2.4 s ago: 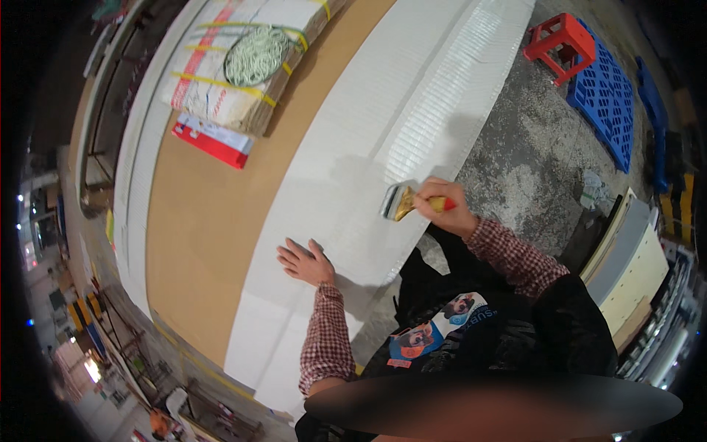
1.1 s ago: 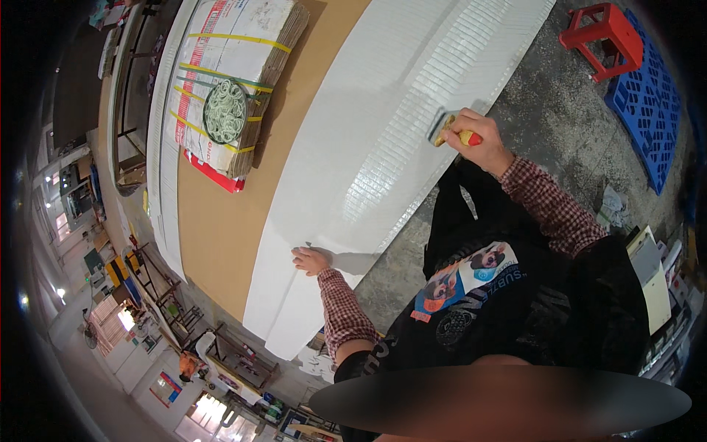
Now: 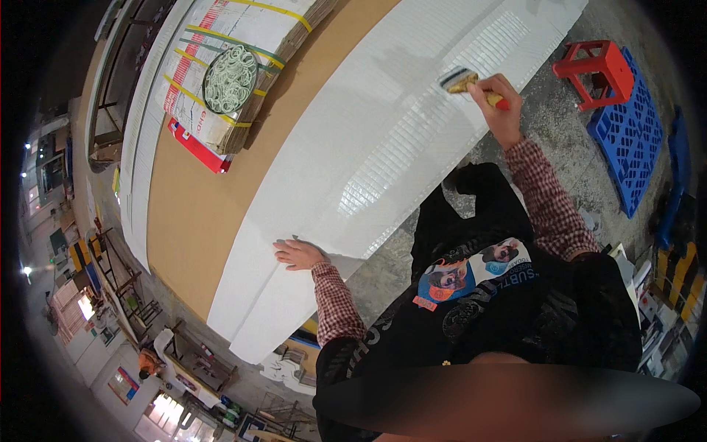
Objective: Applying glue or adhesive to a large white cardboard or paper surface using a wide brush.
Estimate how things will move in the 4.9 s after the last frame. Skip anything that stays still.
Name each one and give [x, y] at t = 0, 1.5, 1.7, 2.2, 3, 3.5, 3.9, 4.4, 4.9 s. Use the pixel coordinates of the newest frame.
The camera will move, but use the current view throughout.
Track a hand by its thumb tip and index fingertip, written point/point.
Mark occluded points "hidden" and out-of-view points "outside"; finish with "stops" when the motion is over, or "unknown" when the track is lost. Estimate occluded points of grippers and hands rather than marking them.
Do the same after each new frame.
wide brush with yellow, red-tipped handle: [472, 87] [537, 45] [519, 49] [547, 40] [553, 32] [554, 37] [539, 14] [531, 13] [530, 12]
left hand: [287, 240]/[276, 245] [279, 247]/[269, 251] [319, 201]/[298, 203] [408, 43]/[374, 41] [469, 18]/[444, 9] [505, 82]/[493, 79] [500, 56]/[488, 52] [499, 89]/[488, 85] [495, 98]/[484, 93]
right hand: [468, 95]/[473, 96] [539, 49]/[542, 53] [517, 55]/[521, 53] [546, 49]/[549, 47] [554, 38]/[559, 42] [554, 36]/[558, 39] [542, 15]/[544, 17] [533, 12]/[537, 16] [534, 13]/[537, 16]

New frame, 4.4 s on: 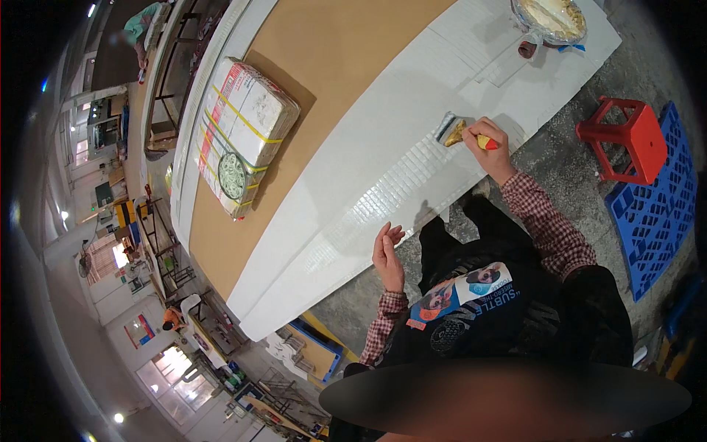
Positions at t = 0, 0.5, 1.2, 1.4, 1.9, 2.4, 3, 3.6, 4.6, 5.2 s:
wide brush with yellow, red-tipped handle: [464, 133] [460, 134] [474, 162] [558, 181] [607, 232] [619, 111] [280, 365] [275, 367] [234, 334] [227, 317]
plastic-lined glue pot with handle: [549, 19] [549, 19] [549, 19] [549, 19] [549, 6] [394, 139] [309, 376] [282, 374] [242, 339] [230, 319]
left hand: [384, 236]/[389, 222] [383, 241]/[387, 227] [363, 210]/[373, 184] [470, 97]/[452, 69] [550, 31]/[547, 34] [433, 188]/[416, 156] [348, 373]/[344, 363] [312, 376]/[312, 368] [261, 348]/[262, 340] [245, 326]/[246, 323]
right hand: [467, 132]/[473, 135] [465, 134]/[471, 137] [488, 165]/[492, 156] [580, 193]/[589, 180] [620, 255]/[617, 245] [663, 161]/[648, 132] [273, 366]/[271, 361] [274, 368]/[272, 365] [224, 331]/[225, 328] [220, 322]/[218, 316]

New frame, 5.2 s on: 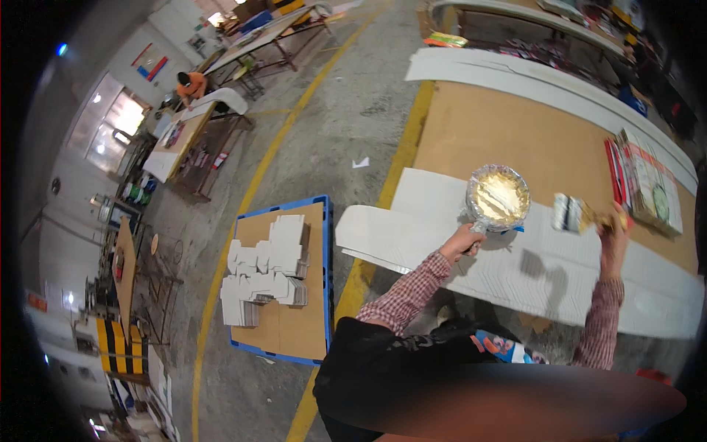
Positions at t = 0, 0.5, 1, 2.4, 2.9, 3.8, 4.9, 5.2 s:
wide brush with yellow, red-tipped handle: [585, 215] [627, 318] [627, 323] [642, 305] [633, 303] [645, 314] [637, 311] [639, 306]
plastic-lined glue pot with handle: [497, 199] [481, 158] [477, 153] stops
left hand: [485, 236]/[483, 234] [469, 192]/[468, 199] [519, 225]/[516, 211] [539, 226]/[535, 206] [533, 233]/[526, 217] unknown
right hand: [614, 214]/[613, 206] [642, 348]/[637, 331] [630, 329]/[629, 329] [644, 308]/[645, 308] [633, 307]/[634, 308] [644, 319]/[644, 320] [637, 316]/[637, 318] [641, 308]/[641, 309]

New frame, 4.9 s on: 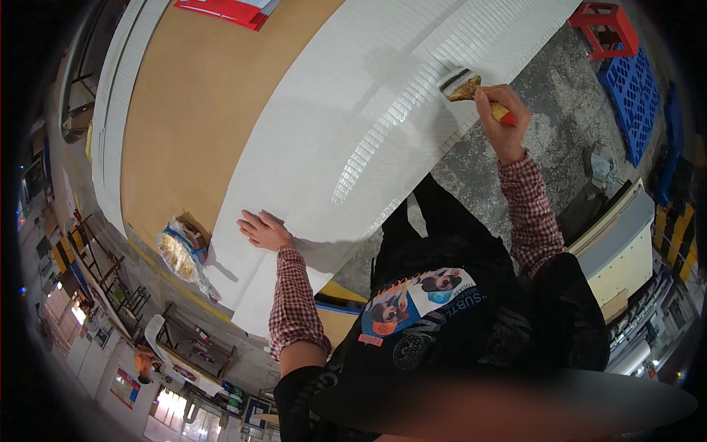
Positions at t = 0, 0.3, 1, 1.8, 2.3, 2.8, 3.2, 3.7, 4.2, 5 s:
wide brush with yellow, red-tipped handle: [473, 93] [459, 112] [456, 82] [437, 95] [425, 105] [388, 138] [466, 80] [426, 139] [426, 150] [507, 63]
right hand: [481, 100]/[482, 103] [466, 109]/[469, 110] [466, 76]/[470, 78] [448, 86]/[453, 88] [431, 105]/[434, 107] [399, 141]/[405, 140] [471, 80]/[473, 84] [431, 140]/[436, 140] [435, 148]/[439, 148] [515, 68]/[519, 71]

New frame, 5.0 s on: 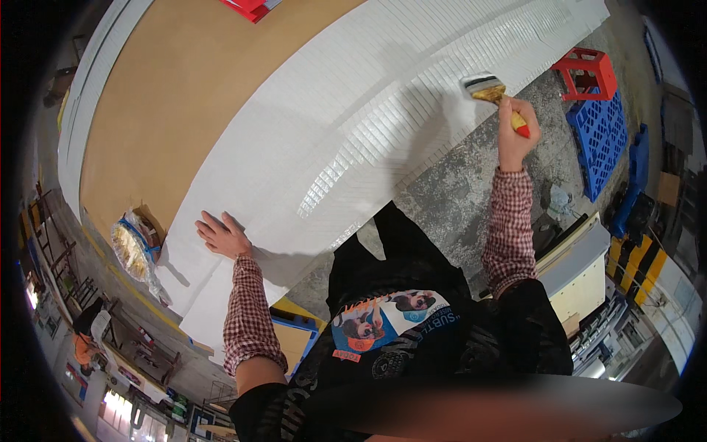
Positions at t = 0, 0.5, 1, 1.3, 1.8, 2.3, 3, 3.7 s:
wide brush with yellow, red-tipped handle: [496, 98] [448, 106] [372, 197] [372, 188] [331, 236] [358, 210] [358, 163] [339, 188]
left hand: [225, 214]/[203, 213] [227, 213]/[205, 212] [229, 209]/[207, 209] [224, 217]/[204, 211] [202, 248]/[186, 245] [203, 246]/[186, 244] unknown
right hand: [503, 105]/[506, 107] [457, 103]/[457, 108] [388, 189]/[391, 193] [381, 190]/[384, 193] [343, 227]/[346, 230] [371, 212]/[371, 215] [369, 162]/[372, 165] [349, 187]/[351, 188]

